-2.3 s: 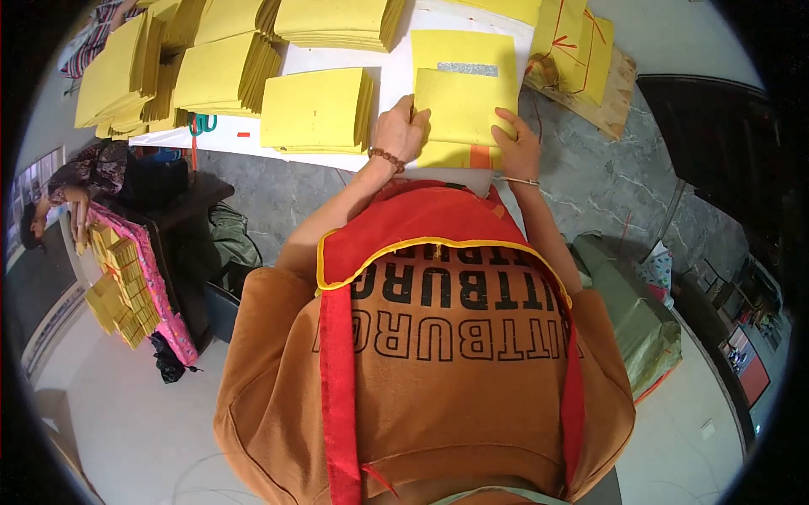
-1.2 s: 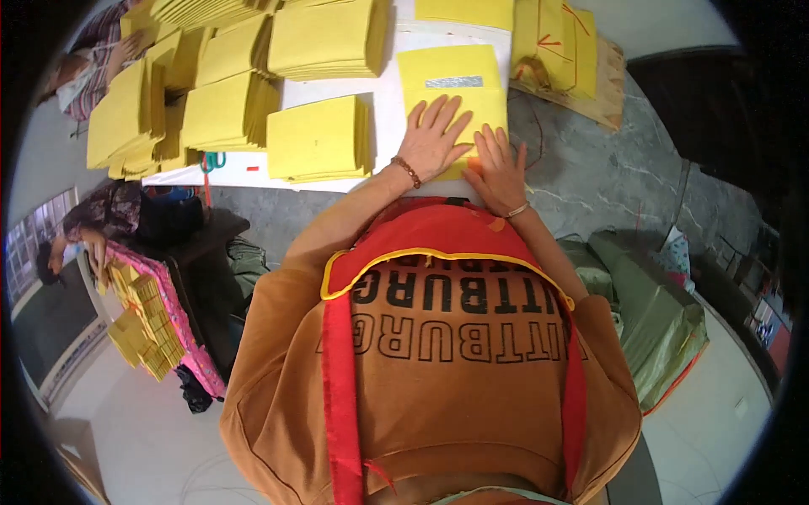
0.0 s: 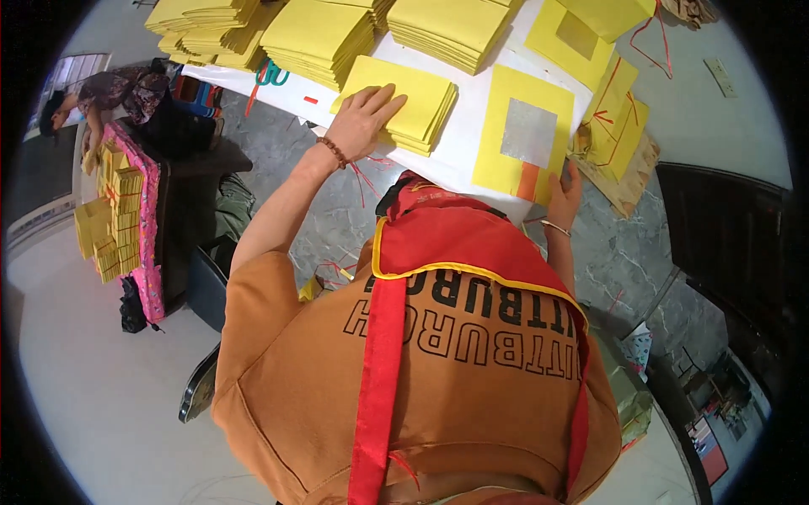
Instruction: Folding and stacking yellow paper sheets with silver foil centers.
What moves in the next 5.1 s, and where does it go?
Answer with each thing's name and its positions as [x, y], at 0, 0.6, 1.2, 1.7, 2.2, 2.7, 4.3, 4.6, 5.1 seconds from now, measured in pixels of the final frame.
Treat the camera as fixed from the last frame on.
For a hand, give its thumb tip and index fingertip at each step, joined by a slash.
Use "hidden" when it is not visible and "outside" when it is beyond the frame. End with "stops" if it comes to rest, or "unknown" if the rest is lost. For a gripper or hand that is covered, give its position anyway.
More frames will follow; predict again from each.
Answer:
yellow paper sheet with silver foil: [525, 134] [524, 138] [530, 148] [527, 144] [524, 143] [530, 139] [534, 146] [397, 81] [394, 94]
left hand: [376, 127]/[401, 97] [408, 134]/[440, 87] [491, 163]/[496, 159] [497, 130]/[480, 132] [492, 127]/[482, 114] [508, 145]/[517, 120] [530, 165]/[552, 146] [391, 99]/[419, 77] [358, 109]/[350, 94]
right hand: [552, 174]/[568, 162] [548, 168]/[557, 155] [544, 193]/[551, 175] [539, 168]/[559, 150] [537, 167]/[554, 149] [540, 161]/[554, 149] [573, 177]/[562, 165] [497, 102]/[475, 99] [414, 120]/[453, 90]

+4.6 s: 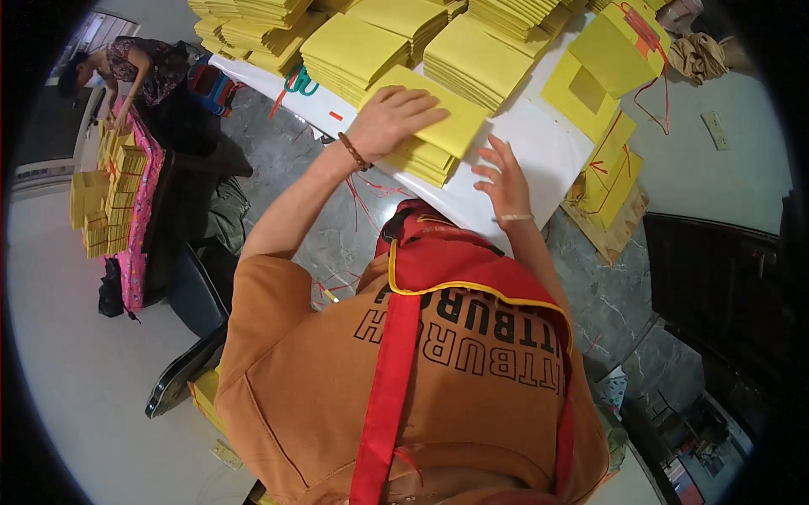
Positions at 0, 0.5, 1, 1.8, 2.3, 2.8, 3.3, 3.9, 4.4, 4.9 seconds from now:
yellow paper sheet with silver foil: [427, 112] [418, 124] [413, 132] hidden hidden hidden hidden hidden hidden hidden
stack of folded yellow sheets: [416, 143] [414, 134] [415, 140] [467, 147] [478, 154] [502, 150] [510, 162] [482, 172] [455, 160] [437, 124]
left hand: [417, 129]/[448, 112] [381, 132]/[376, 116] [384, 129]/[382, 129] [425, 166]/[424, 112] [445, 176]/[444, 125] [495, 174]/[448, 109] [489, 191]/[481, 120] [471, 190]/[447, 131] [443, 180]/[418, 138] [435, 139]/[430, 133]
right hand: [511, 146]/[490, 140] [430, 152]/[469, 128] [432, 155]/[466, 127] [483, 182]/[514, 138] [489, 186]/[508, 149] [510, 181]/[510, 162] [495, 189]/[531, 136] [493, 165]/[495, 145] [478, 148]/[463, 143] [471, 145]/[461, 141]

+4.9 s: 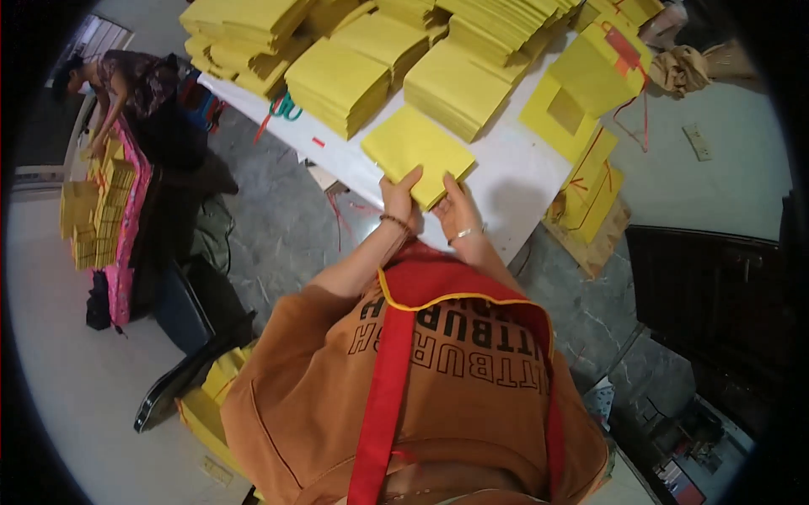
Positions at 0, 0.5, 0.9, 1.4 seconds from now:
stack of folded yellow sheets: [417, 154] [410, 135] [410, 131] [404, 132]
left hand: [415, 168]/[410, 160] [411, 145]/[401, 141] [409, 175]/[382, 154] [412, 188]/[418, 153]
right hand: [450, 174]/[440, 169] [431, 148]/[435, 147] [430, 144]/[435, 143] [420, 145]/[428, 147]

